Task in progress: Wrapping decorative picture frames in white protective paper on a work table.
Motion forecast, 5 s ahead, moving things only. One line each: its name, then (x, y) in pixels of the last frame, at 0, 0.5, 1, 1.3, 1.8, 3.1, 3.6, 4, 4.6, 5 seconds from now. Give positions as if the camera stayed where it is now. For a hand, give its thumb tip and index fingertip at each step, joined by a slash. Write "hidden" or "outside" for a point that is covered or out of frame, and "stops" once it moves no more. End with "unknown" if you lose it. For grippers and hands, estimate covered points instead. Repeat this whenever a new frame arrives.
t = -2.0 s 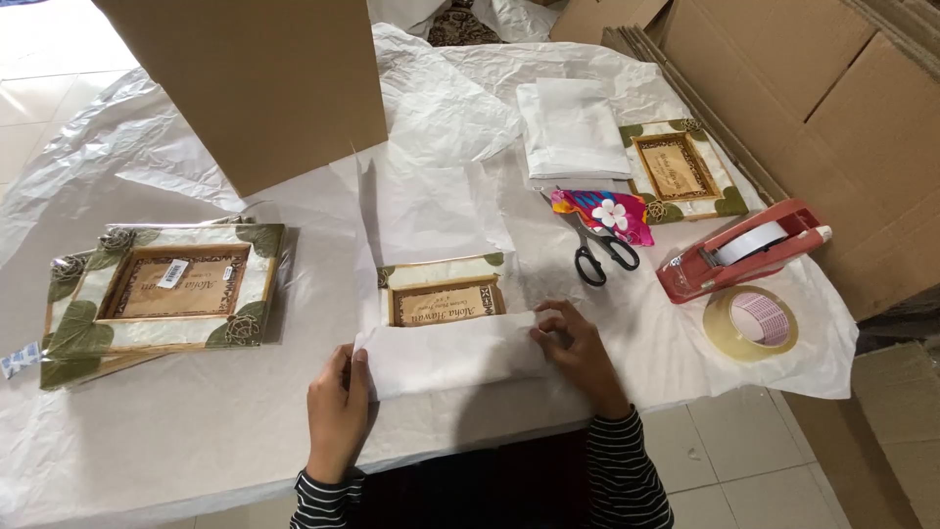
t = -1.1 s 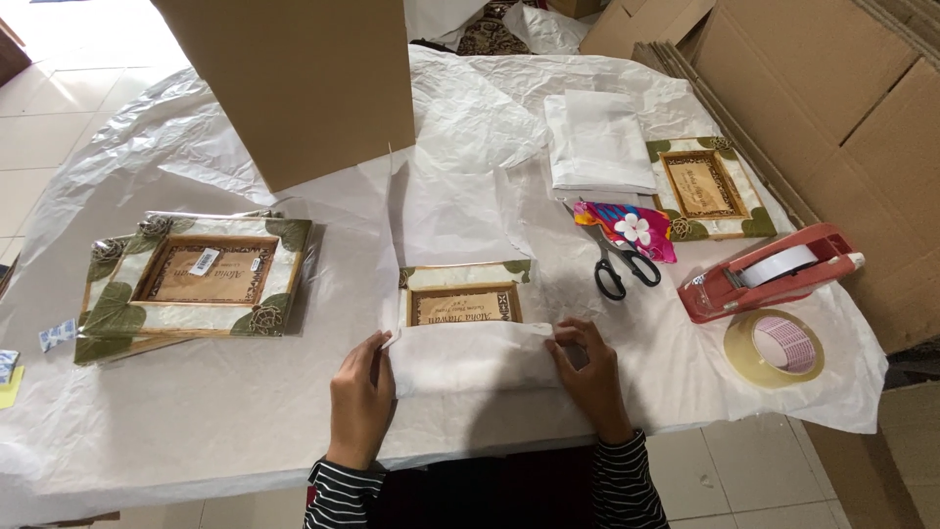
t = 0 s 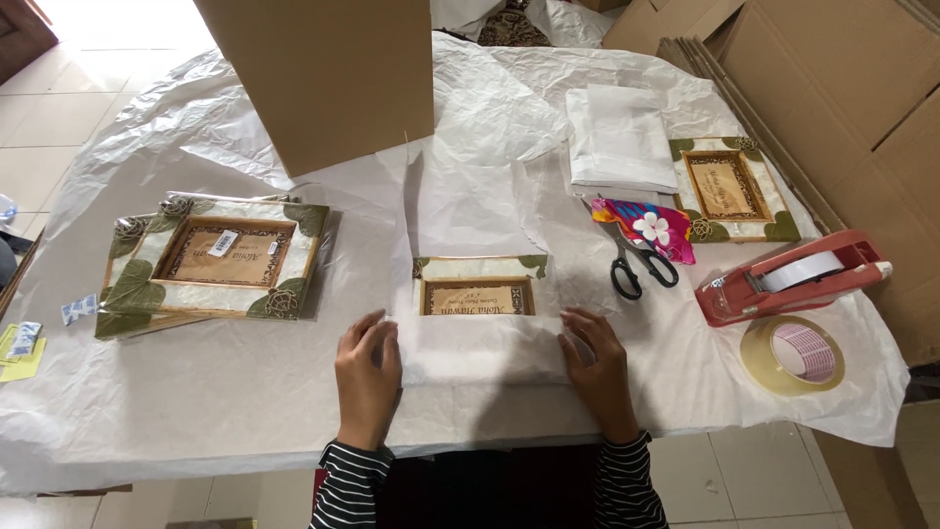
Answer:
left hand: (392, 336)/(396, 325) (411, 344)/(395, 320) (419, 346)/(395, 318) (415, 348)/(399, 322) (410, 345)/(390, 295) (423, 332)/(407, 253) (423, 334)/(400, 249) (422, 334)/(401, 258) (419, 333)/(409, 302) (455, 372)/(444, 330)
right hand: (559, 339)/(560, 314) (558, 339)/(554, 320) (560, 339)/(554, 322) (558, 339)/(554, 315) (553, 329)/(560, 276) (550, 334)/(535, 253) (544, 335)/(542, 246) (545, 338)/(537, 252) stops

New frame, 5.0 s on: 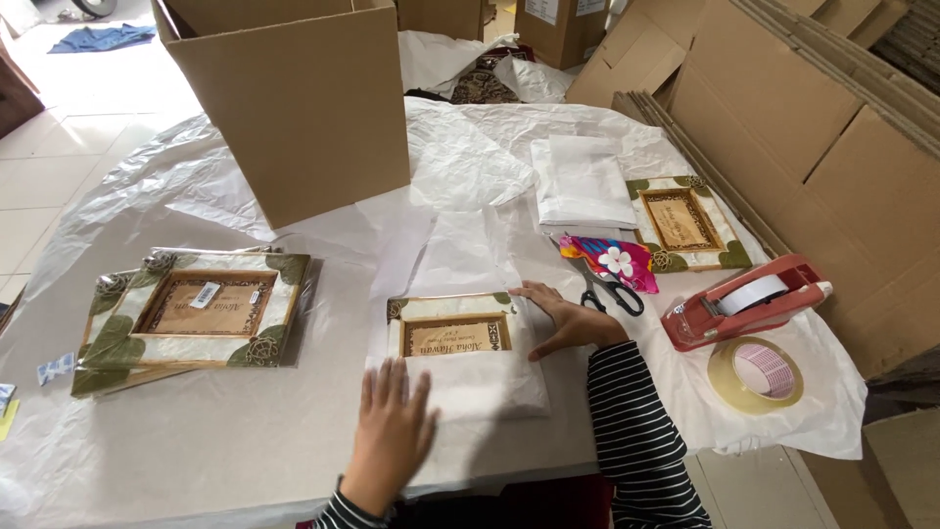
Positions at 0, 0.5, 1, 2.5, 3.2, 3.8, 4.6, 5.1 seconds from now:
white wrapping paper sheet: (454, 323) (453, 326) (456, 323) (454, 312) (450, 313) (431, 301) (423, 308) (425, 300)
left hand: (438, 411)/(426, 370) (487, 395)/(448, 341) (474, 400)/(516, 382) (498, 421)/(527, 372) (494, 422)/(525, 374) (489, 419)/(514, 375) (489, 391)/(512, 374) (484, 396)/(474, 307)
right hand: (531, 362)/(510, 291) (530, 364)/(509, 292) (528, 367)/(508, 296) (497, 257)/(495, 237) (473, 237)/(482, 219) (409, 237)/(425, 208) (375, 302)/(361, 279) (394, 297)/(380, 250)

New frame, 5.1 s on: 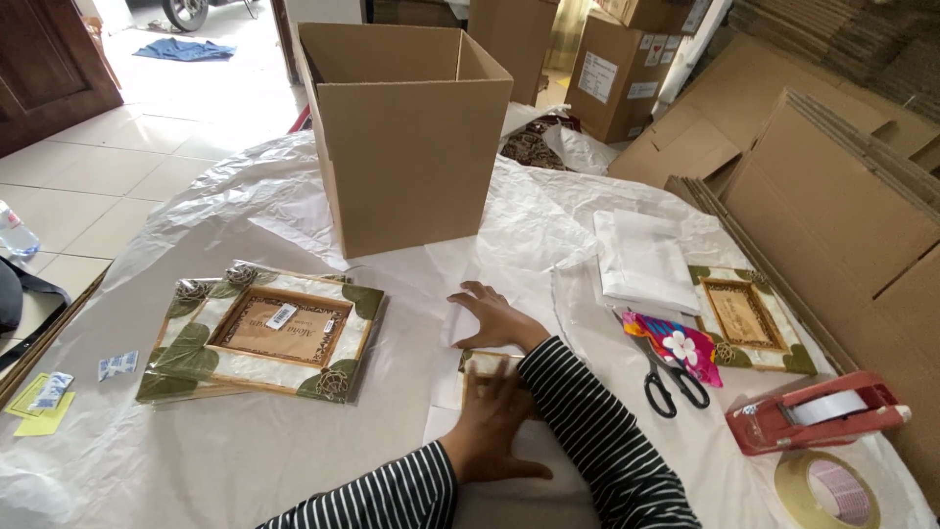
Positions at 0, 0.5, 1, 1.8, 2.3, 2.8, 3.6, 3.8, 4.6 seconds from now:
white wrapping paper sheet: (492, 360) (498, 360) (494, 354) (497, 368) (512, 421) (520, 412) stops
left hand: (551, 479)/(547, 378) (513, 462)/(484, 352) (517, 464)/(488, 349) (508, 466)/(485, 350) (513, 464)/(475, 345) (466, 412)/(475, 394) (450, 464)/(459, 425) (443, 458)/(456, 427) (432, 458)/(453, 438)
right hand: (456, 350)/(447, 299) (456, 324)/(476, 267) (459, 275)/(465, 259) (471, 257)/(480, 255) (454, 332)/(464, 326) (467, 415)/(462, 433) (470, 444)/(469, 456) (480, 446)/(475, 443) (591, 466)/(594, 465)

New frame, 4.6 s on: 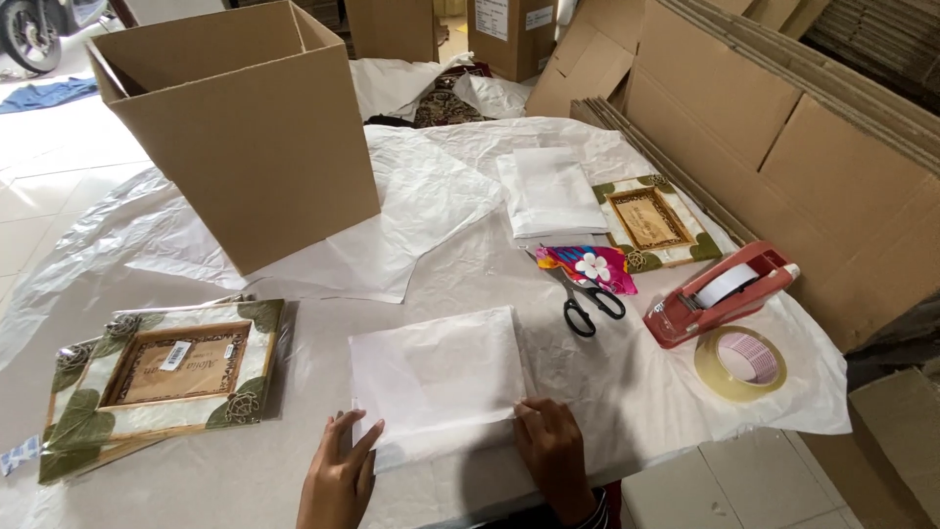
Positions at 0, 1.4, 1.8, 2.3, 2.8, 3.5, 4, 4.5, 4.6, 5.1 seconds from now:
left hand: (368, 452)/(381, 427) (352, 406)/(352, 395) (354, 405)/(352, 395) (357, 408)/(354, 397) stops
right hand: (517, 412)/(518, 410) (495, 325)/(505, 304) (505, 308)/(507, 300) (502, 300)/(505, 294) (497, 307)/(494, 296) (490, 306)/(487, 303) (490, 300)/(494, 299) (499, 305)/(484, 303) (500, 305)/(484, 303) (486, 298)/(486, 292)

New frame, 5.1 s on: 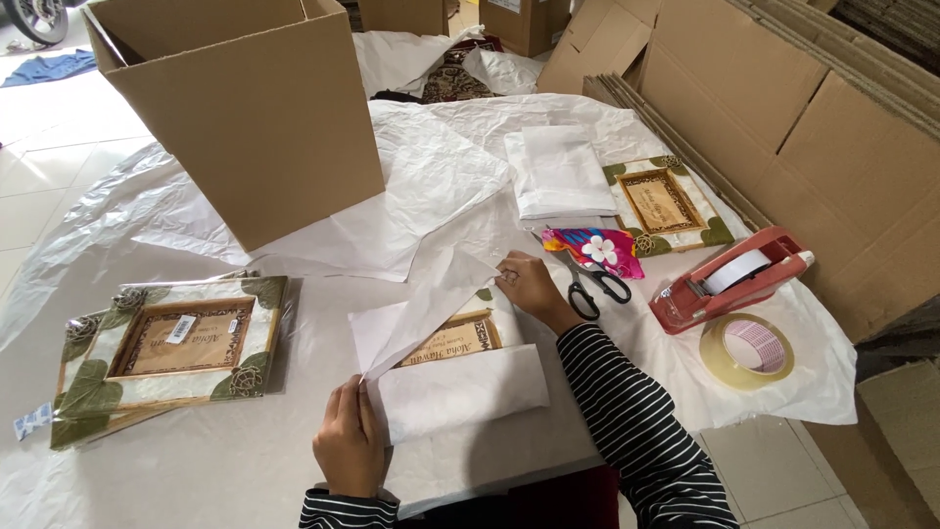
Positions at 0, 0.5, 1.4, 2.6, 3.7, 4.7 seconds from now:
left hand: (363, 392)/(361, 379) (361, 393)/(361, 379) (364, 404)/(365, 387) (375, 428)/(380, 419) (375, 398)/(360, 390) (385, 427)/(373, 400)
right hand: (493, 280)/(493, 274) (511, 282)/(498, 278) (515, 302)/(500, 294) (513, 342)/(516, 331) (526, 378)/(525, 375) (525, 378)/(527, 378)

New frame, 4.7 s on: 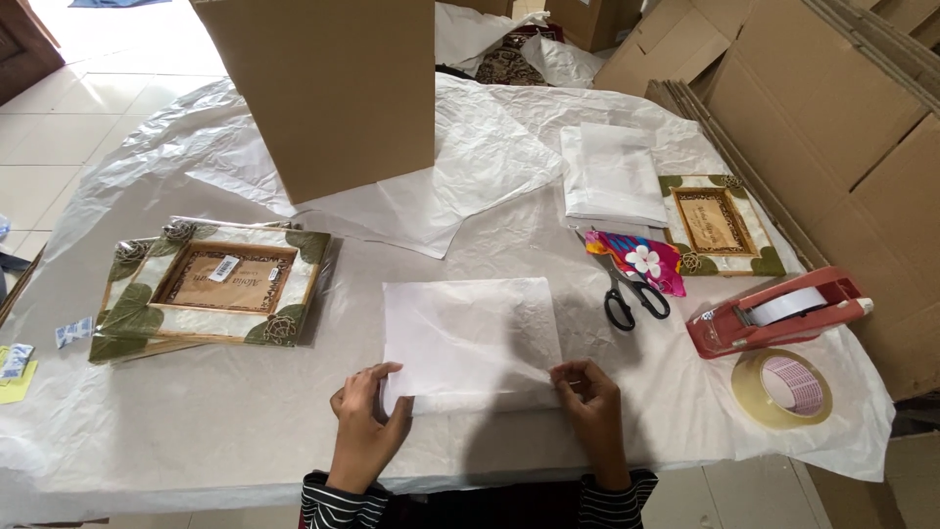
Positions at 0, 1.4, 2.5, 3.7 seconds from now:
left hand: (408, 399)/(400, 370) (393, 399)/(392, 390) (402, 384)/(399, 382) (416, 399)/(401, 295)
right hand: (553, 376)/(554, 376) (554, 379)/(555, 377) (555, 378)/(553, 357) (549, 393)/(523, 303)

